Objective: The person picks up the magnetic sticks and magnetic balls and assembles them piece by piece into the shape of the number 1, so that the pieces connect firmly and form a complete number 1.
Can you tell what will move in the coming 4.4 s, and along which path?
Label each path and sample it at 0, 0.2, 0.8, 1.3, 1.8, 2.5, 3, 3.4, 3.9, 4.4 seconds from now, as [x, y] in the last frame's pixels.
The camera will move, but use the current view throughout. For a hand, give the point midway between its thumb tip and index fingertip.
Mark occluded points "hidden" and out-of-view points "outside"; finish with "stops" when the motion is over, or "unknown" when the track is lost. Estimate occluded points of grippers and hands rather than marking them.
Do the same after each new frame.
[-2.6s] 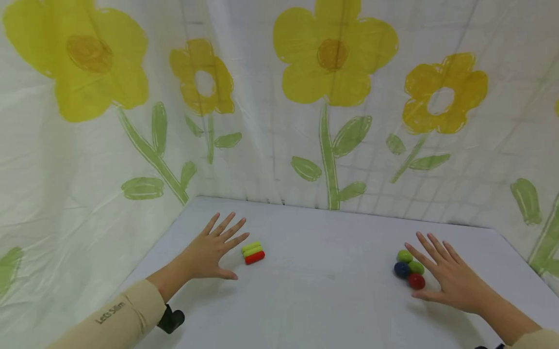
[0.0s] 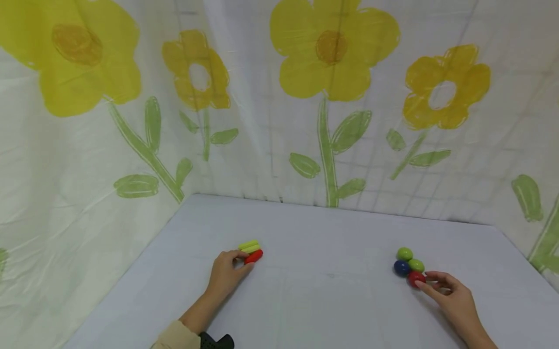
red magnetic stick: [253, 257] [253, 257] [255, 260] [260, 261] [274, 262] [292, 264] [306, 269] [314, 272] [321, 273] [327, 276]
red magnetic ball: [416, 279] [415, 279] [416, 279] [416, 281] [407, 283] [387, 282] [375, 278] [359, 272] [340, 264] [332, 259]
left hand: [247, 261] [247, 261] [250, 263] [256, 265] [270, 267] [287, 269] [303, 272] [311, 275] [319, 277] [325, 279]
right hand: [419, 278] [419, 277] [416, 277] [416, 279] [405, 282] [383, 280] [372, 277] [355, 271] [336, 264] [329, 258]

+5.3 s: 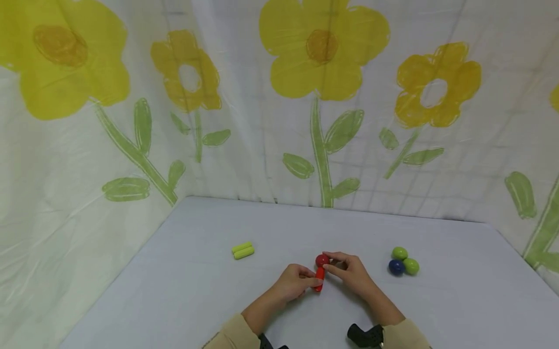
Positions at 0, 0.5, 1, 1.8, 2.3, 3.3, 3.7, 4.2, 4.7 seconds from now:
blue magnetic ball: [397, 267] [397, 267] [397, 267] [397, 267] [396, 266] [396, 266] [391, 269] [388, 272] [385, 271]
right hand: [319, 261] [318, 261] [318, 261] [333, 259] [360, 258] [393, 266] [384, 269] [383, 271] [379, 270]

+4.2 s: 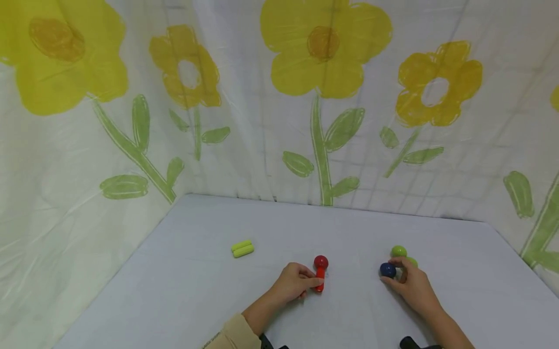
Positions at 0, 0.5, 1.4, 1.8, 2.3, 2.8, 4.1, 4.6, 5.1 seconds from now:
blue magnetic ball: [388, 270] [384, 270] [383, 270] [380, 271] [373, 274] [359, 279] [327, 298] [322, 299] [320, 297]
right hand: [382, 270] [378, 269] [379, 270] [375, 271] [368, 273] [354, 280] [322, 298] [319, 299] [316, 299]

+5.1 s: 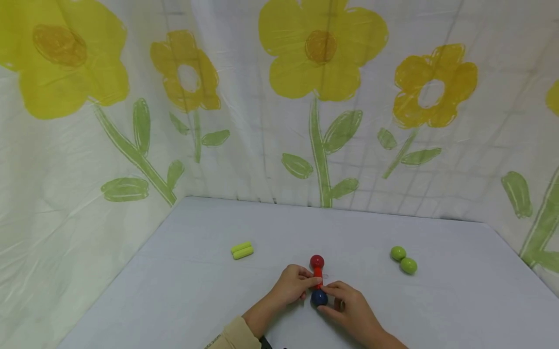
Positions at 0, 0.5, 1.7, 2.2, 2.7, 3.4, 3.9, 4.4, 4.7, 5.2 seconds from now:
left hand: [316, 281] [316, 281] [270, 263] [244, 254] [238, 254] [241, 257] stops

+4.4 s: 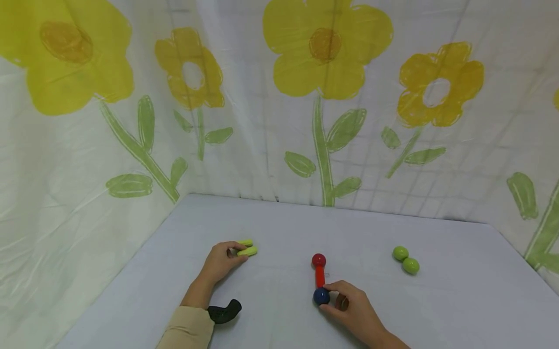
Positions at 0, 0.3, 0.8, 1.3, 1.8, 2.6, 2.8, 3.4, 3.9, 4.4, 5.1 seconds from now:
red magnetic stick: [320, 277] [320, 277] [320, 277] [320, 277] [318, 274] [319, 269] [319, 268] [318, 263] [316, 258] [315, 255] [314, 254]
red magnetic ball: [319, 261] [319, 261] [319, 261] [319, 261] [318, 257] [318, 254] [317, 253] [317, 249] [315, 244] stops
blue magnetic ball: [321, 296] [321, 295] [321, 295] [321, 295] [320, 291] [320, 287] [320, 285] [319, 280] [317, 274] [315, 270] [315, 268]
yellow-green magnetic stick: [247, 252] [247, 253] [247, 253] [248, 252] [255, 250] [265, 251] [266, 250] [273, 256] [288, 266] [295, 276] [302, 286]
left hand: [243, 254] [243, 255] [244, 255] [244, 255] [252, 251] [263, 251] [265, 251] [272, 256] [285, 266] [294, 274] [301, 284]
right hand: [317, 299] [318, 299] [318, 298] [317, 297] [316, 295] [317, 290] [317, 288] [316, 282] [314, 276] [312, 271] [312, 269]

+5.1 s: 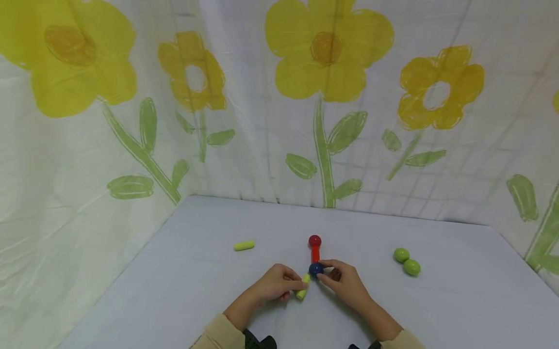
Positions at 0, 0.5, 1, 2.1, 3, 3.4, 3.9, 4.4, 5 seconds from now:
yellow-green magnetic stick: [303, 287] [308, 286] [308, 286] [311, 288] stops
right hand: [313, 270] [314, 270] [314, 270] [314, 270] [314, 271] [313, 271] [315, 268] [339, 255] [384, 245]

